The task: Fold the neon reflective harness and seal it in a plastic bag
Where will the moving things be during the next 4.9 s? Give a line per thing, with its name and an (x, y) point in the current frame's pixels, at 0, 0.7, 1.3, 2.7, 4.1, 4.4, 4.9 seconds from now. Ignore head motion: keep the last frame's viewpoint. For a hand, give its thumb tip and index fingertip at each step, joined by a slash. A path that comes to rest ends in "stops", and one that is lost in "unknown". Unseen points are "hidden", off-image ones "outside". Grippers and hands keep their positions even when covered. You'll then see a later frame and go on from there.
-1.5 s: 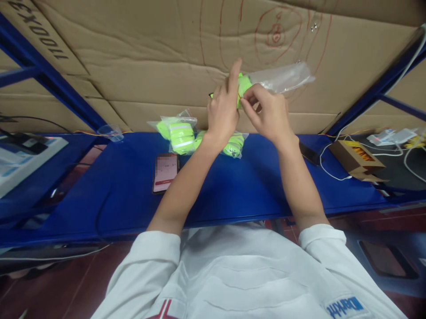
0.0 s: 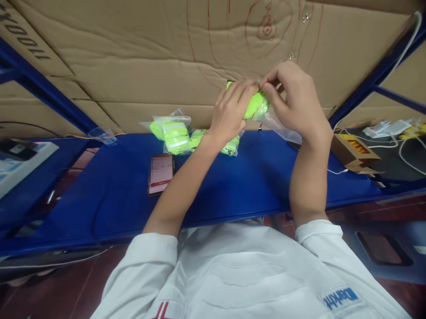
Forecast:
neon reflective harness: (252, 103) (250, 98) (252, 104) (230, 87) (231, 62) (230, 58) (252, 43)
clear plastic zip bag: (280, 124) (276, 123) (317, 74) (238, 43) (231, 28) (224, 24) (251, 24)
left hand: (235, 112)/(259, 91) (241, 103)/(263, 92) (239, 113)/(257, 94) (240, 85)/(223, 63) (199, 40)/(238, 35) (199, 35)/(239, 29) (236, 55)/(241, 44)
right hand: (269, 86)/(265, 91) (276, 96)/(278, 89) (273, 87)/(258, 88) (243, 81)/(235, 88) (223, 104)/(237, 59) (231, 79)/(236, 57) (249, 67)/(236, 53)

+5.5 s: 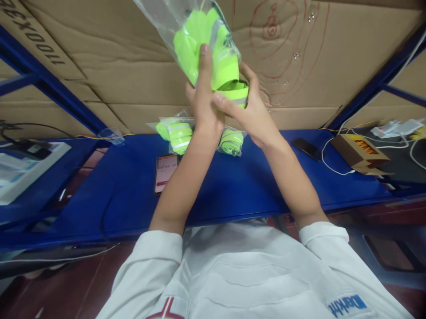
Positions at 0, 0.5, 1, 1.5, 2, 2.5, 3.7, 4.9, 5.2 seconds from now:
neon reflective harness: (210, 58) (215, 49) (217, 50) (215, 42) (225, 59) (240, 98) (257, 119) (256, 135) (253, 141)
clear plastic zip bag: (192, 34) (201, 31) (208, 33) (212, 36) (227, 57) (242, 95) (258, 115) (257, 132) (254, 140)
left hand: (198, 45)/(205, 46) (212, 45)/(225, 40) (229, 51)/(233, 33) (223, 51)/(249, 54) (237, 58)/(250, 76) (254, 87)/(247, 119) (250, 96)/(249, 93) (253, 109)/(262, 103) (251, 125)/(260, 123)
right hand: (217, 93)/(227, 64) (239, 67)/(242, 70) (245, 78)/(232, 66) (225, 91)/(224, 64) (241, 91)/(226, 74) (242, 112)/(237, 97) (265, 97)/(281, 87) (277, 117)/(276, 115) (271, 130)/(270, 130)

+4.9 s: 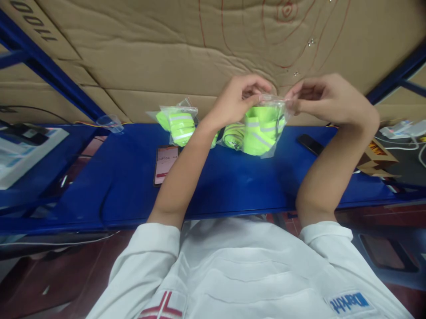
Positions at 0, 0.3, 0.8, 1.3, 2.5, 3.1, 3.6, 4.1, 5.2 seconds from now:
neon reflective harness: (262, 129) (258, 135) (245, 141) (238, 147) (241, 147) (243, 144) (244, 145) (246, 147) (242, 146)
clear plastic zip bag: (264, 126) (259, 134) (246, 139) (239, 145) (242, 145) (243, 142) (245, 144) (247, 145) (243, 145)
left hand: (260, 100)/(271, 93) (258, 117)/(267, 116) (245, 130)/(247, 128) (239, 132)/(241, 131) (245, 129)/(249, 132) (234, 124)/(238, 124) (240, 127)/(243, 127) (244, 128)/(245, 133) (239, 126)/(240, 128)
right hand: (286, 110)/(285, 108) (278, 125)/(277, 124) (260, 130)/(259, 130) (256, 135)/(256, 131) (253, 134)/(256, 129) (255, 131)/(255, 127) (251, 131)/(251, 127) (253, 134)/(255, 132) (258, 132)/(253, 130)

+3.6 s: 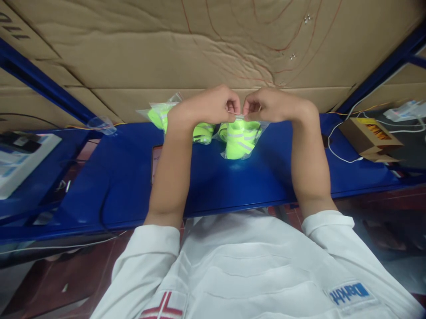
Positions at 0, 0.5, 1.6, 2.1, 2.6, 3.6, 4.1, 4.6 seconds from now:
neon reflective harness: (240, 139) (242, 140) (238, 140) (239, 140) (238, 140) (243, 137) (285, 120) (289, 118)
clear plastic zip bag: (241, 137) (243, 139) (239, 139) (239, 139) (239, 138) (244, 134) (284, 116) (288, 116)
bagged neon harness: (223, 133) (223, 133) (223, 133) (223, 133) (223, 133) (223, 133) (232, 130) (233, 131)
left hand: (234, 120)/(238, 120) (239, 121)/(240, 125) (234, 119)/(235, 121) (237, 118)/(241, 121) (235, 120)/(238, 120) (236, 113)/(231, 114) (236, 128)/(235, 124) (233, 140)/(233, 126)
right hand: (247, 123)/(247, 119) (249, 126)/(251, 124) (255, 124)/(248, 122) (247, 120)/(248, 121) (246, 121)/(245, 120) (263, 124)/(257, 121) (300, 100)/(291, 94) (281, 105)/(277, 103)

